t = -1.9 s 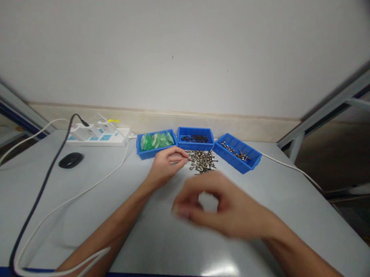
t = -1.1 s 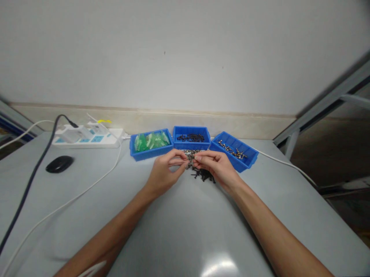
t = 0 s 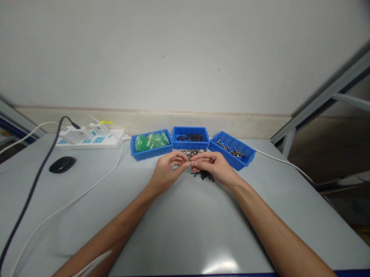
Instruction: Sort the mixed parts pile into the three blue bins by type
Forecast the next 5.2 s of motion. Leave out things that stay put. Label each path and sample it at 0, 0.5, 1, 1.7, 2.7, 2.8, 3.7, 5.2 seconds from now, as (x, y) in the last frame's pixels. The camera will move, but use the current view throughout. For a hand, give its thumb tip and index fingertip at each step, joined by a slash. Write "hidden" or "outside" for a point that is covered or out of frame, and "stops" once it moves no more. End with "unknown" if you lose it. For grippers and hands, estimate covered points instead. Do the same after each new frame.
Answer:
black screw: hidden hidden hidden (188, 185) (188, 185) (188, 185) (184, 165) hidden
left hand: (191, 163)/(188, 161) (194, 176)/(197, 177) (191, 171)/(194, 173) (189, 168)/(189, 168) (182, 182)/(185, 175) (180, 186)/(185, 176) (179, 166)/(186, 163) (190, 171)/(191, 172)
right hand: (192, 163)/(190, 161) (221, 140)/(222, 134) (212, 143)/(210, 142) (192, 167)/(191, 167) (211, 139)/(204, 152) (210, 138)/(202, 148) (203, 146)/(199, 147) (202, 148)/(200, 143)

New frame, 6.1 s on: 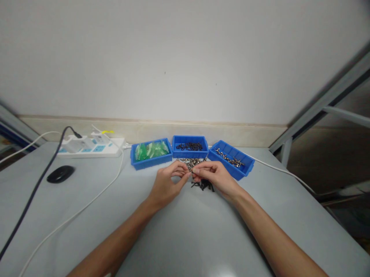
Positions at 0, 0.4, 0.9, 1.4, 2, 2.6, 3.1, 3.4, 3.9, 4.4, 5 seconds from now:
black screw: (191, 172) (200, 157) hidden hidden hidden hidden hidden hidden hidden hidden hidden
black screw: hidden hidden hidden (191, 172) (199, 163) hidden hidden hidden hidden hidden hidden
left hand: (190, 174)/(188, 172) (195, 186)/(200, 184) (193, 183)/(193, 185) (186, 174)/(190, 174) (192, 181)/(195, 179) (188, 181)/(189, 183) (188, 175)/(188, 175) (190, 176)/(189, 176) (195, 189)/(203, 188) (189, 181)/(189, 184) (189, 176)/(190, 177)
right hand: (194, 170)/(192, 170) (205, 152)/(201, 156) (206, 152)/(204, 142) (197, 162)/(196, 163) (197, 161)/(196, 162) (203, 157)/(200, 153) (194, 172)/(192, 168) (195, 177)/(192, 173) (207, 158)/(208, 139) (206, 159)/(203, 152) (195, 177)/(194, 174)

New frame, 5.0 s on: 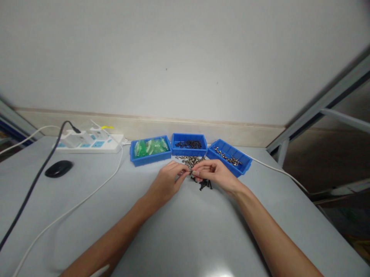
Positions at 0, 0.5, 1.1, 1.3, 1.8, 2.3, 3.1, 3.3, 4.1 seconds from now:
left hand: (188, 173)/(188, 174) (189, 180)/(191, 182) (185, 172)/(188, 172) (185, 171)/(188, 170) (189, 182)/(190, 180) (185, 176)/(187, 177) (197, 188)/(200, 186) (196, 188)/(197, 190) (187, 172)/(188, 168)
right hand: (194, 174)/(192, 172) (201, 156)/(201, 142) (196, 168)/(194, 164) (193, 173)/(190, 170) (203, 154)/(200, 146) (200, 157)/(197, 159) (203, 154)/(200, 146) (204, 154)/(201, 146) (193, 169)/(191, 169)

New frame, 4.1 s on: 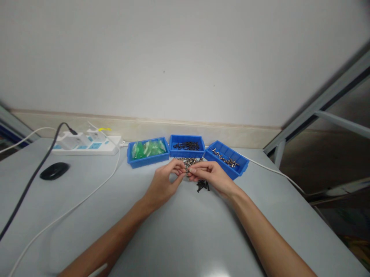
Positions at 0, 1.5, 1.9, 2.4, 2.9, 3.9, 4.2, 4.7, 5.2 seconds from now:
black screw: hidden (187, 182) (187, 182) (187, 182) (187, 174) hidden hidden hidden hidden
left hand: (184, 174)/(185, 169) (182, 176)/(183, 172) (185, 174)/(182, 171) (185, 182)/(186, 183) (185, 174)/(185, 172) (188, 181)/(191, 180) (186, 175)/(186, 168) (190, 183)/(191, 178) (187, 185)/(188, 187)
right hand: (190, 171)/(188, 170) (190, 176)/(186, 175) (191, 172)/(189, 173) (200, 158)/(198, 147) (191, 175)/(188, 173) (198, 162)/(196, 153) (191, 174)/(187, 171) (194, 168)/(195, 163) (202, 158)/(200, 146)

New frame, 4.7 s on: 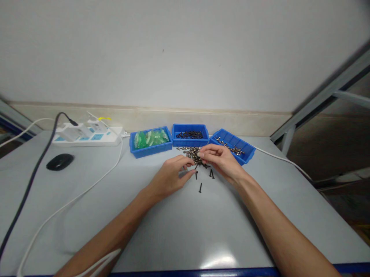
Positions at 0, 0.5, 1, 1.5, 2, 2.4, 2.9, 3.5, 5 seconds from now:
black screw: (193, 173) (194, 174) (192, 159) (196, 157) hidden hidden hidden hidden hidden
black screw: hidden hidden (189, 170) (186, 169) (184, 168) (183, 167) (188, 161) (191, 157) hidden
left hand: (194, 171)/(195, 166) (192, 173)/(193, 175) (188, 160)/(189, 162) (191, 164)/(192, 163) (185, 168)/(189, 170) (180, 168)/(189, 167) (182, 162)/(191, 163) (189, 159)/(187, 153) (197, 173)/(202, 167)
right hand: (198, 155)/(199, 151) (206, 145)/(204, 133) (195, 159)/(192, 159) (197, 157)/(197, 152) (204, 147)/(202, 136) (204, 148)/(200, 142) (201, 149)/(198, 146) (194, 160)/(192, 156) (202, 151)/(200, 137)

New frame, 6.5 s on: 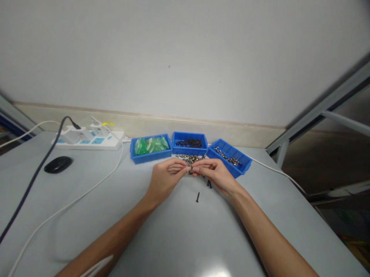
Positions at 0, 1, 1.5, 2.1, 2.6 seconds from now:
black screw: (198, 197) (193, 164) hidden hidden hidden
black screw: (210, 184) (210, 184) (210, 184) (198, 178) (189, 174)
left hand: (190, 168)/(188, 167) (186, 168)/(187, 166) (188, 173)/(189, 171) (202, 189)/(203, 190) (184, 176)/(193, 174)
right hand: (194, 167)/(192, 164) (196, 164)/(191, 166) (198, 161)/(195, 164) (205, 154)/(200, 147) (204, 156)/(199, 151)

